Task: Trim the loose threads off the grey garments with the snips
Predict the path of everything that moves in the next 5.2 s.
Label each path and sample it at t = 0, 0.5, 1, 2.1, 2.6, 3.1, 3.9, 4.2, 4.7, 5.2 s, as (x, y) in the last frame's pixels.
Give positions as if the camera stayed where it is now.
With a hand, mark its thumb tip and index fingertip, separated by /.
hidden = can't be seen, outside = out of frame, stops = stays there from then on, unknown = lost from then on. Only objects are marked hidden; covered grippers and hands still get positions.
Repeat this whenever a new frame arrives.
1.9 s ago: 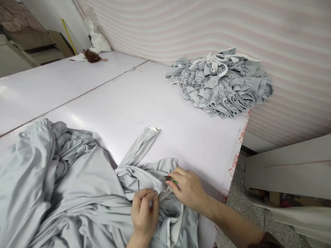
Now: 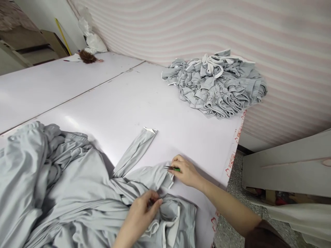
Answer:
green-handled thread snips: (173, 169) (173, 167) (174, 170) (172, 183) (171, 181) (157, 136) (161, 171) (160, 189) (164, 197) (165, 194)
tied bundle of grey garments: (80, 200) (78, 202) (74, 205) (76, 201) (76, 201) (67, 200) (57, 217) (47, 235) (40, 247) (41, 244)
left hand: (162, 198)/(160, 199) (150, 185)/(147, 178) (150, 190)/(151, 188) (150, 197)/(156, 204) (151, 180)/(148, 176) (158, 183)/(154, 187) (147, 193)/(145, 203) (138, 212)/(142, 212) (140, 216)/(143, 226) (142, 217)/(147, 225)
right hand: (169, 171)/(171, 173) (167, 169)/(166, 167) (173, 172)/(167, 169) (167, 185)/(163, 184) (165, 185)/(161, 177) (154, 142)/(155, 136) (159, 175)/(154, 171) (165, 189)/(156, 188) (159, 205)/(155, 198) (160, 198)/(157, 196)

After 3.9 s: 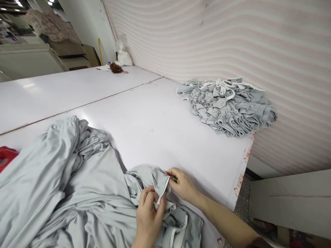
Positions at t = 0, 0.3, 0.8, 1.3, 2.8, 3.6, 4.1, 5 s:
green-handled thread snips: (172, 177) (170, 194) (174, 203) (175, 199) (174, 205) (175, 204) (173, 205) (171, 205)
tied bundle of grey garments: (85, 200) (77, 213) (71, 222) (73, 219) (70, 224) (67, 234) (64, 244) outside
left hand: (159, 195)/(157, 205) (150, 212)/(154, 213) (150, 217)/(154, 226) (153, 218)/(158, 226) (154, 218)/(155, 231) (149, 210)/(149, 193) (145, 215)/(144, 195) (153, 231)/(152, 205)
right hand: (169, 180)/(166, 176) (175, 195)/(167, 193) (169, 209)/(166, 202) (171, 203)/(167, 201) (168, 211)/(165, 209) (169, 212)/(165, 201) (168, 210)/(164, 205) (166, 211)/(162, 208)

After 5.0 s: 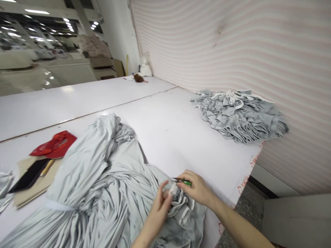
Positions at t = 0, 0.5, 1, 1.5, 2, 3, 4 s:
green-handled thread snips: (182, 181) (165, 185) (200, 152) (176, 133) (164, 170) outside (152, 243)
tied bundle of grey garments: (103, 196) (99, 205) (170, 158) (188, 137) (180, 155) (172, 174) (174, 172)
left hand: (168, 195)/(166, 182) outside (186, 179)/(183, 172) (148, 145)/(147, 145) outside/(97, 244) outside/(101, 240) outside/(105, 245)
right hand: (178, 184)/(175, 183) (159, 185)/(160, 185) (194, 153)/(194, 151) (173, 132)/(171, 132) (161, 171)/(159, 166) outside (146, 245)/(146, 240)

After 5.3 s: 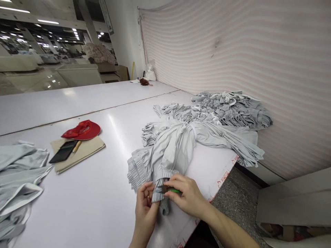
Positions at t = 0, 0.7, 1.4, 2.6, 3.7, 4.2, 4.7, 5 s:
green-handled thread snips: (171, 189) (178, 182) (177, 189) (164, 184) (165, 182) (163, 186) (166, 184) (173, 184)
left hand: (160, 193)/(151, 184) (162, 188)/(166, 185) (161, 189)/(164, 182) (141, 186)/(134, 185) (148, 175)/(147, 173) (151, 184)/(149, 179) (155, 188)/(150, 182) (156, 190)/(150, 182)
right hand: (166, 190)/(162, 184) (183, 180)/(179, 181) (173, 189)/(173, 187) (161, 187)/(158, 182) (167, 184)/(160, 182) (163, 187)/(158, 180) (165, 184)/(160, 180) (175, 183)/(170, 180)

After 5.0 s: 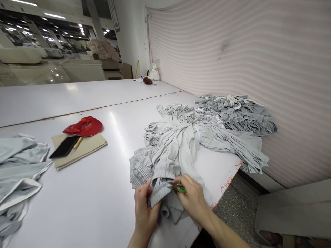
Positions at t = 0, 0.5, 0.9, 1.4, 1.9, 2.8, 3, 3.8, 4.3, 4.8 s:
green-handled thread snips: (177, 188) (177, 190) (176, 186) (176, 187) (178, 188) (167, 184) (168, 185) (170, 181) (176, 184) (171, 185)
left hand: (160, 193)/(154, 184) (160, 187)/(165, 183) (162, 187)/(166, 181) (163, 187)/(167, 180) (163, 186)/(167, 181) (150, 192)/(139, 189) (150, 186)/(140, 181) (152, 183)/(147, 179) (153, 182)/(148, 177) (158, 189)/(154, 181)
right hand: (179, 186)/(174, 184) (176, 192)/(173, 185) (174, 187)/(172, 181) (173, 187)/(172, 180) (175, 188)/(173, 182) (165, 187)/(163, 183) (165, 189)/(163, 185) (175, 184)/(168, 180) (174, 187)/(170, 180) (169, 187)/(165, 181)

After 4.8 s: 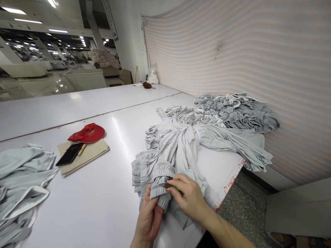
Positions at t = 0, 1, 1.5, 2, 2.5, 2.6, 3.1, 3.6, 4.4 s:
green-handled thread snips: (172, 187) (177, 180) (177, 188) (177, 189) (179, 188) (178, 187) (177, 176) (191, 170) (176, 170)
left hand: (158, 191)/(155, 184) (163, 189)/(169, 188) (164, 189)/(167, 183) (165, 190)/(168, 187) (166, 189)/(169, 184) (165, 189)/(169, 184) (185, 213)/(188, 205) (148, 183)/(148, 178) (171, 198)/(177, 189)
right hand: (169, 189)/(165, 183) (183, 179)/(177, 178) (176, 189)/(174, 184) (177, 190)/(174, 184) (177, 188)/(174, 184) (179, 187)/(175, 183) (175, 179)/(174, 177) (188, 172)/(187, 170) (175, 172)/(172, 169)

